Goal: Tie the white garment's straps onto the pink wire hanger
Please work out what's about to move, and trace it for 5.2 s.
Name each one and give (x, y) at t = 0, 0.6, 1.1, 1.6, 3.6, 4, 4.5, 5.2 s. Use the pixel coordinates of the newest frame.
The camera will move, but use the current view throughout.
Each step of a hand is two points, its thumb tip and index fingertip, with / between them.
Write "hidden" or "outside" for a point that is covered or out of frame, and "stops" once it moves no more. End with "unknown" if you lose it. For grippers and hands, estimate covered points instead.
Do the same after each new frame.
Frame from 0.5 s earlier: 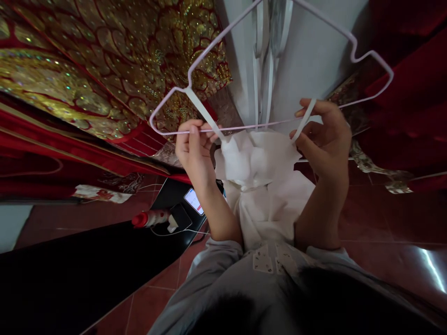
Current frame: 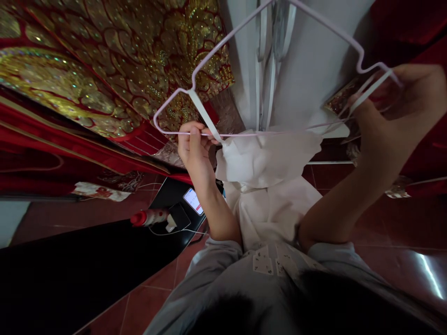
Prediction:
pink wire hanger: (272, 131) (277, 134) (266, 128) (268, 128) (261, 131) (262, 129) (265, 130) (266, 131)
left hand: (194, 121)/(200, 131) (196, 120)/(205, 134) (214, 141)/(223, 144) (117, 134)/(155, 106) (211, 123)/(214, 132) (206, 128)/(208, 127) (167, 130)/(160, 121) (158, 137)/(139, 113)
right hand: (344, 105)/(372, 86) (342, 121)/(344, 93) (279, 133)/(275, 126) (284, 131)/(277, 127) unknown

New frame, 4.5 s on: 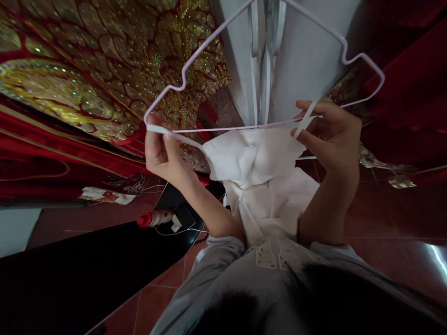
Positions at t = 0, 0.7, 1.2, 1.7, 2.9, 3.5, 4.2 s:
pink wire hanger: (263, 126) (264, 127) (275, 125) (275, 125) (260, 130) (268, 123) (269, 124)
left hand: (166, 132)/(159, 123) (158, 138)/(138, 116) (179, 108)/(192, 110) (167, 103)/(181, 116) (198, 124)/(197, 128) (205, 124)/(209, 130) (149, 120)/(168, 106)
right hand: (286, 135)/(296, 106) (302, 121)/(317, 91) (300, 121)/(321, 87) (300, 122)/(328, 83) (315, 100)/(323, 69) (279, 123)/(276, 127) (278, 124)/(277, 129)

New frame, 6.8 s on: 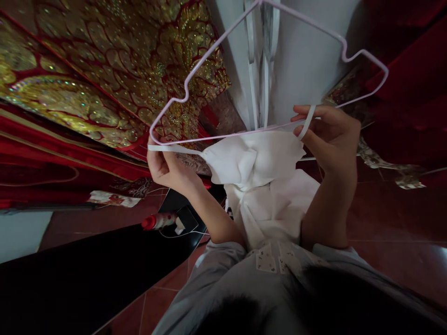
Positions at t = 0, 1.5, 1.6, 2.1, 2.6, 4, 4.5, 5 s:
pink wire hanger: (265, 128) (271, 125) (277, 125) (274, 128) (266, 126) (260, 128) (264, 130) (272, 127)
white strappy garment: (263, 184) (270, 182) (273, 182) (266, 183) (262, 184) (262, 183) (260, 185) (264, 182)
left hand: (168, 148)/(166, 144) (188, 128)/(192, 133) (188, 127)/(192, 133) (194, 129)/(190, 136) (206, 133)/(208, 137) (189, 131)/(202, 143) (191, 130)/(203, 144) (194, 126)/(206, 143)
right hand: (289, 132)/(295, 110) (375, 103)/(409, 79) (384, 94)/(413, 70) (337, 102)/(376, 57) (277, 133)/(272, 129) (308, 127)/(329, 90) (323, 91)/(326, 64) (326, 123)/(361, 91)

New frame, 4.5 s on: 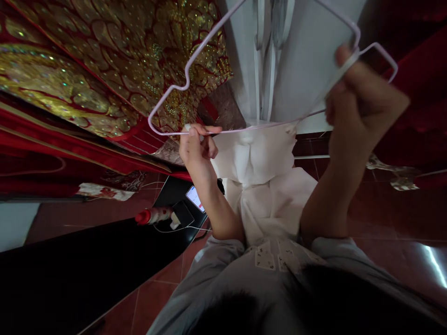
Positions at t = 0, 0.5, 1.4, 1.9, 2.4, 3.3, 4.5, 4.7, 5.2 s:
pink wire hanger: (268, 125) (277, 122) (280, 124) (284, 120) (276, 121) (279, 122) (270, 123) (266, 122) (255, 127)
white strappy garment: (263, 182) (267, 179) (263, 181) (261, 181) (271, 177) (266, 180) (260, 182) (258, 181) (263, 182)
left hand: (191, 122)/(203, 137) (194, 117)/(207, 136) (190, 111)/(181, 102) (176, 111)/(180, 110) (196, 118)/(199, 125) (198, 123)/(201, 128) (138, 140)/(150, 122) (181, 131)/(190, 125) (197, 121)/(209, 133)
right hand: (336, 85)/(344, 54) (335, 120)/(375, 87) (290, 132)/(298, 111) (289, 131)/(298, 111) (378, 114)/(411, 88) (383, 104)/(403, 77) (276, 135)/(272, 122) (274, 138)/(269, 123) (327, 117)/(326, 104)

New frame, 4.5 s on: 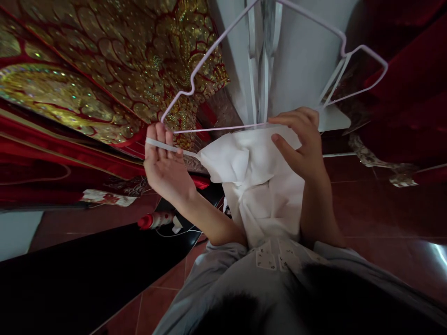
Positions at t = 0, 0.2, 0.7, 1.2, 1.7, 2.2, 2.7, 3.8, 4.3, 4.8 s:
pink wire hanger: (265, 125) (262, 125) (251, 129) (255, 131) (256, 129) (257, 129) (268, 128) (268, 125) (263, 128) (277, 124)
white strappy garment: (258, 182) (257, 182) (261, 182) (262, 180) (261, 183) (259, 182) (260, 181) (272, 180) (267, 181) (267, 180)
left hand: (140, 146)/(151, 129) (181, 136)/(189, 130) (196, 125)/(207, 136) (199, 126)/(210, 140) (203, 127)/(212, 136) (165, 142)/(158, 134) (175, 107)/(172, 108) (200, 118)/(201, 127) (200, 119)/(199, 129) (208, 121)/(204, 130)
right hand: (272, 136)/(267, 124) (270, 139)/(264, 125) (319, 117)/(318, 105) unknown

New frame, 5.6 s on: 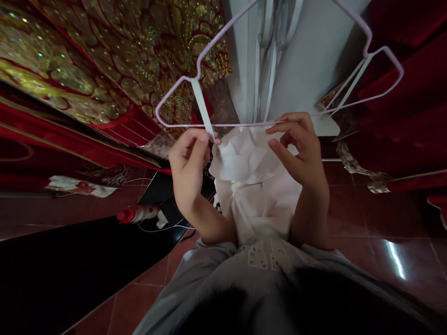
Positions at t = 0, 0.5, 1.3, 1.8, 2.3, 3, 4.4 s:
pink wire hanger: (274, 123) (275, 121) (271, 125) (268, 123) (268, 124) (252, 124) (271, 121)
left hand: (205, 132)/(213, 143) (113, 139)/(129, 109) (191, 110)/(202, 127) (191, 117)/(203, 128) (201, 113)/(205, 126) (158, 130)/(162, 123) (195, 109)/(199, 114)
right hand: (269, 143)/(266, 135) (273, 140)/(268, 136) (316, 116)/(313, 108) (367, 71)/(330, 57) (276, 144)/(288, 109) (278, 142)/(279, 117) (342, 122)/(379, 95)

